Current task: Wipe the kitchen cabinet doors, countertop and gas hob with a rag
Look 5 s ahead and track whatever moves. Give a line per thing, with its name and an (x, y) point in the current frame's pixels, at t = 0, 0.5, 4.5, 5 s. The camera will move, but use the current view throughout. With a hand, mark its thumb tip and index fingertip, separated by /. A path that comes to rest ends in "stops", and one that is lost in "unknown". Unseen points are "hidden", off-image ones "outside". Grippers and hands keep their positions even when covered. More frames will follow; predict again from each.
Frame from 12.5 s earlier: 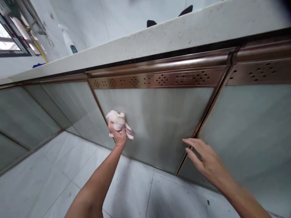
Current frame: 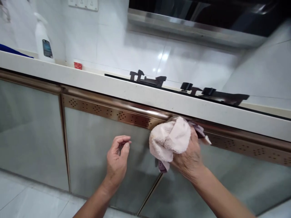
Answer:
pale pink rag: (173, 139) (92, 117) (182, 104) (147, 98)
left hand: (128, 142)/(130, 140) (73, 132)/(72, 126) (169, 145)/(170, 130) (163, 149)/(165, 138)
right hand: (169, 133)/(166, 126) (90, 127)/(87, 112) (160, 109)/(158, 92) unknown

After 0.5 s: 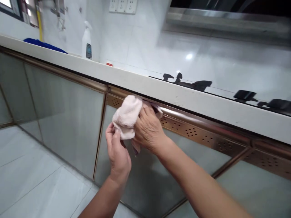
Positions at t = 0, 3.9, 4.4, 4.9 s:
pale pink rag: (130, 116) (254, 116) (201, 104) (163, 95)
left hand: (117, 129)/(115, 123) (213, 160)/(217, 142) (204, 162)/(206, 151) unknown
right hand: (128, 125)/(127, 111) (220, 118)/(217, 97) unknown

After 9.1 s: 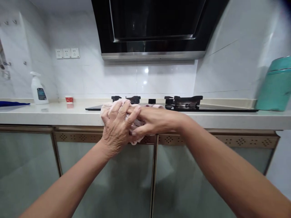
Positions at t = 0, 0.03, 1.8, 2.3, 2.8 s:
pale pink rag: (127, 118) (127, 119) hidden hidden (73, 116)
right hand: (131, 131)/(126, 122) (137, 126)/(133, 120) unknown

